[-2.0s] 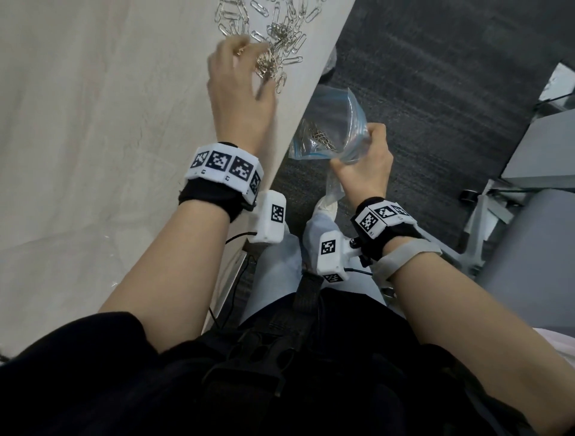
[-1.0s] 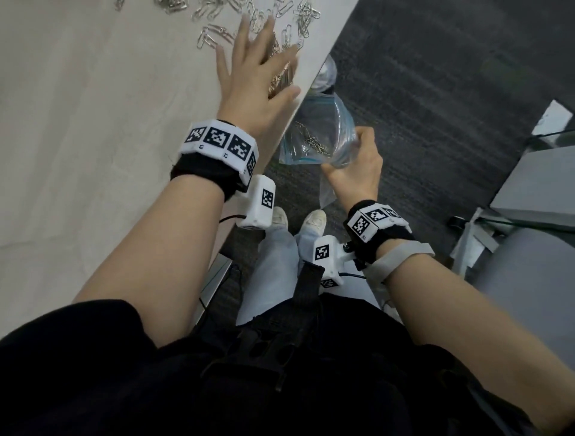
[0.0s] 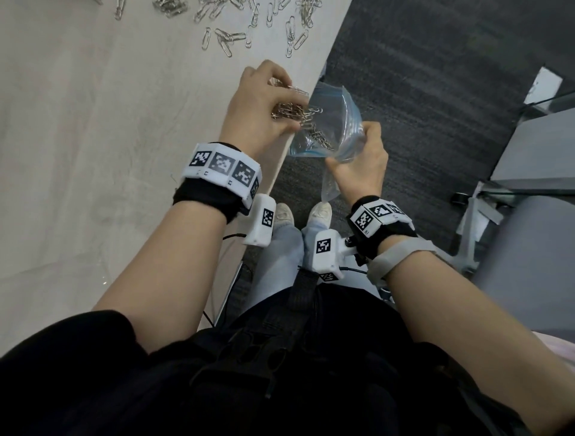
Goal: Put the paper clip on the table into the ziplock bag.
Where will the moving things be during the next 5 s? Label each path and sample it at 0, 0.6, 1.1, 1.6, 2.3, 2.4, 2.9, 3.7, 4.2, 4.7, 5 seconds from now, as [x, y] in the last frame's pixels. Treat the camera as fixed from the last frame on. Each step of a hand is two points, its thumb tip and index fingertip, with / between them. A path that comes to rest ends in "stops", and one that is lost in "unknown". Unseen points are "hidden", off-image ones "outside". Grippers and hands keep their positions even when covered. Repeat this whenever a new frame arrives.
clear ziplock bag with blue seal: [327, 124] [331, 125] [336, 119] [337, 108] [341, 84] [341, 83] [346, 67] [351, 60] [351, 66] stops
bunch of silver paper clips: [292, 110] outside outside outside outside outside outside outside outside outside outside
left hand: [303, 124]/[306, 98] [271, 103]/[258, 68] [319, 96]/[319, 82] [247, 47]/[251, 21] [179, 9]/outside [201, 16]/outside outside outside [266, 25]/outside [288, 54]/[285, 20] [304, 54]/outside
right hand: [324, 159]/[348, 134] [327, 160]/[353, 136] [329, 153]/[356, 129] [329, 142]/[359, 121] [326, 114]/[352, 93] [326, 112]/[350, 90] [337, 98]/[360, 72] [335, 89]/[360, 68] [341, 100]/[369, 75] [340, 101]/[367, 78] [344, 104]/[367, 81]

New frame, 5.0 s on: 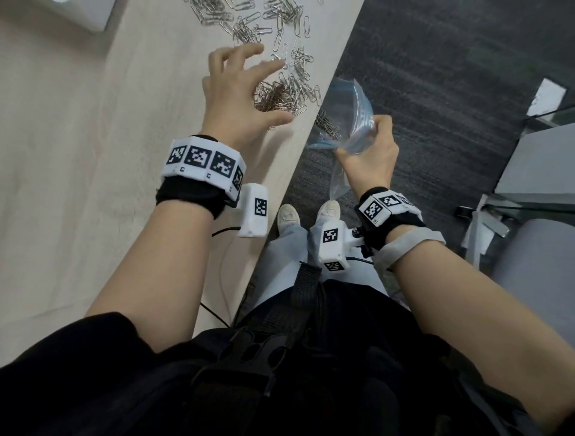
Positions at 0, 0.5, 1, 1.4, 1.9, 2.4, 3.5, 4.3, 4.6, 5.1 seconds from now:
clear ziplock bag with blue seal: [343, 118] [341, 118] [340, 124] [342, 121] [343, 119] [342, 120] [341, 118] [337, 128] [342, 131] [339, 127]
bunch of silver paper clips: [283, 92] [294, 94] [272, 104] [294, 102] [315, 108] [310, 116] [320, 120] [306, 122] [323, 138] [254, 35]
left hand: [296, 111]/[285, 61] [308, 99]/[306, 95] [264, 139]/[257, 83] [297, 130]/[292, 67] [321, 117]/[326, 94] [316, 100]/[316, 61] [326, 107]/[330, 77] [300, 136]/[305, 112] [321, 143]/[332, 122] [306, 102]/[293, 87]
right hand: [337, 148]/[359, 127] [333, 151]/[357, 129] [329, 155]/[355, 133] [335, 155]/[357, 132] [337, 150]/[357, 130] [331, 151]/[354, 130] [331, 147]/[355, 129] [327, 159]/[350, 140] [328, 159]/[350, 142] [330, 157]/[355, 138]

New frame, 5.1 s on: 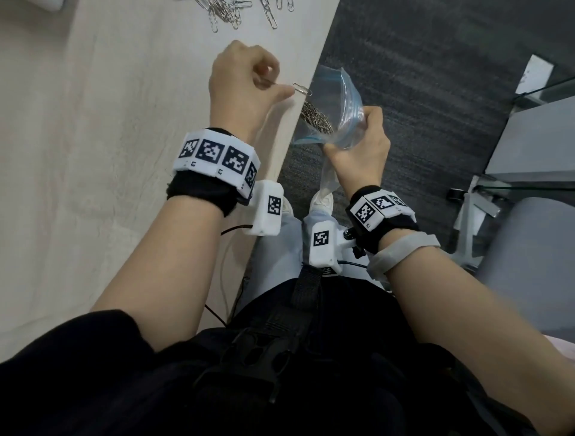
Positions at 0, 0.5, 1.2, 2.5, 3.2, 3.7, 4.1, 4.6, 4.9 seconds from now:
clear ziplock bag with blue seal: [330, 110] [333, 101] [350, 48] [349, 21] [353, 14] [355, 19] [358, 25] [348, 43] [349, 48]
bunch of silver paper clips: [234, 11] [234, 11] outside outside outside outside outside [255, 4] [251, 1]
left hand: [293, 83]/[278, 66] [303, 80]/[323, 62] outside outside outside outside outside outside outside
right hand: [321, 142]/[347, 121] [323, 131]/[351, 111] [347, 84]/[371, 57] [328, 46]/[354, 23] [330, 41]/[357, 19] [336, 49]/[367, 25] [346, 61]/[375, 32] [337, 71]/[359, 52] [341, 77]/[363, 57]

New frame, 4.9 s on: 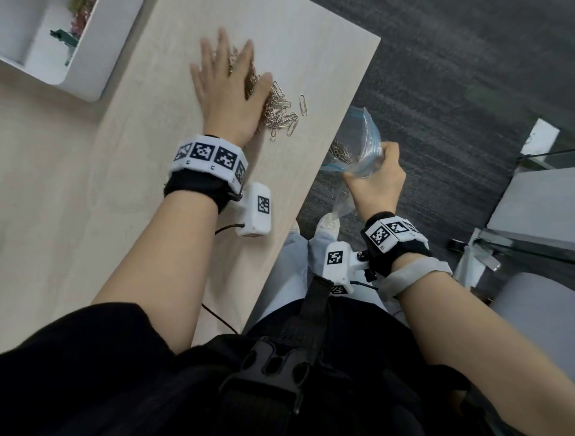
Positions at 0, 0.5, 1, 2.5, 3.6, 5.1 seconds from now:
bunch of silver paper clips: [268, 102] [286, 106] [285, 122] [331, 124] [316, 136] [319, 140]
left hand: [269, 74]/[250, 41] [318, 125]/[314, 83] [302, 152]/[290, 89] [349, 135]/[348, 108] [324, 164]/[329, 114] [316, 151]/[312, 121]

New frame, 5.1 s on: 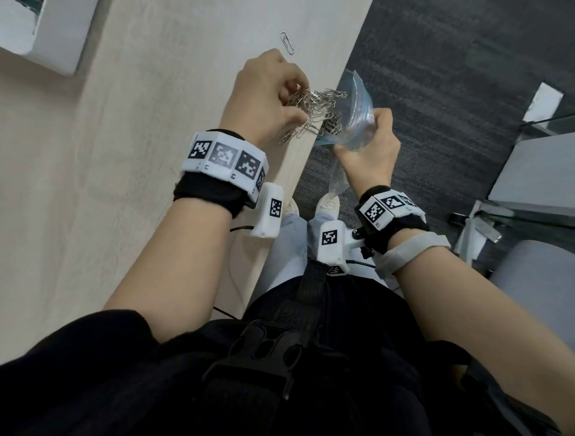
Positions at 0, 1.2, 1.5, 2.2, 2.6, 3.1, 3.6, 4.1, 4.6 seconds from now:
clear ziplock bag with blue seal: [349, 113] [357, 112] [350, 109] [348, 112] [350, 114] [351, 118] [355, 117] [376, 115] [452, 96]
bunch of silver paper clips: [314, 108] [336, 125] [336, 119] [334, 121] [334, 125] [335, 125] [338, 128] [363, 120] [430, 108]
left hand: [312, 119]/[306, 88] [344, 121]/[353, 93] [289, 43]/[298, 23] [285, 90]/[283, 74] [268, 134]/[267, 117] [313, 125]/[314, 90] [336, 115]/[346, 100] [332, 95]/[339, 96] [392, 118]/[396, 136]
right hand: [332, 142]/[359, 123] [337, 142]/[361, 123] [337, 140]/[363, 119] [335, 141]/[362, 120] [338, 145]/[363, 124] [340, 149]/[363, 127] [340, 147]/[367, 127] [373, 148]/[403, 130] [434, 145]/[483, 118]

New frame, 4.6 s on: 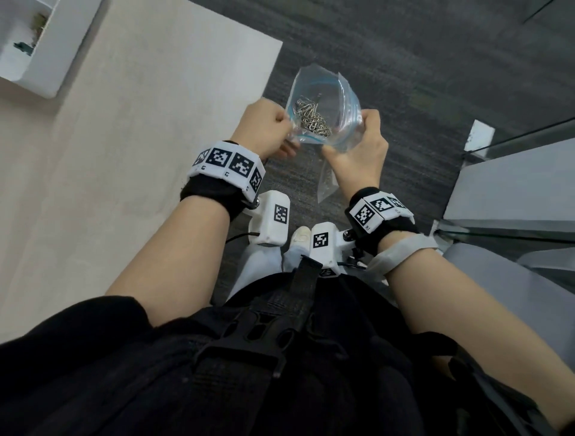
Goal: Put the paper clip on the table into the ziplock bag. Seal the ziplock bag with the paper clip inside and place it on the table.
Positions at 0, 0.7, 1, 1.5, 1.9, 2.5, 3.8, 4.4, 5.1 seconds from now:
clear ziplock bag with blue seal: [323, 110] [135, 36] [53, 142] outside outside outside outside outside outside
bunch of silver paper clips: [311, 118] [135, 107] [63, 177] outside [12, 219] [14, 223] [7, 226] stops
left hand: [287, 126]/[292, 138] [24, 16]/[56, 37] outside outside outside outside outside outside outside
right hand: [322, 145]/[347, 124] [149, 82]/outside [116, 126]/[107, 105] [13, 140]/outside outside outside outside outside outside

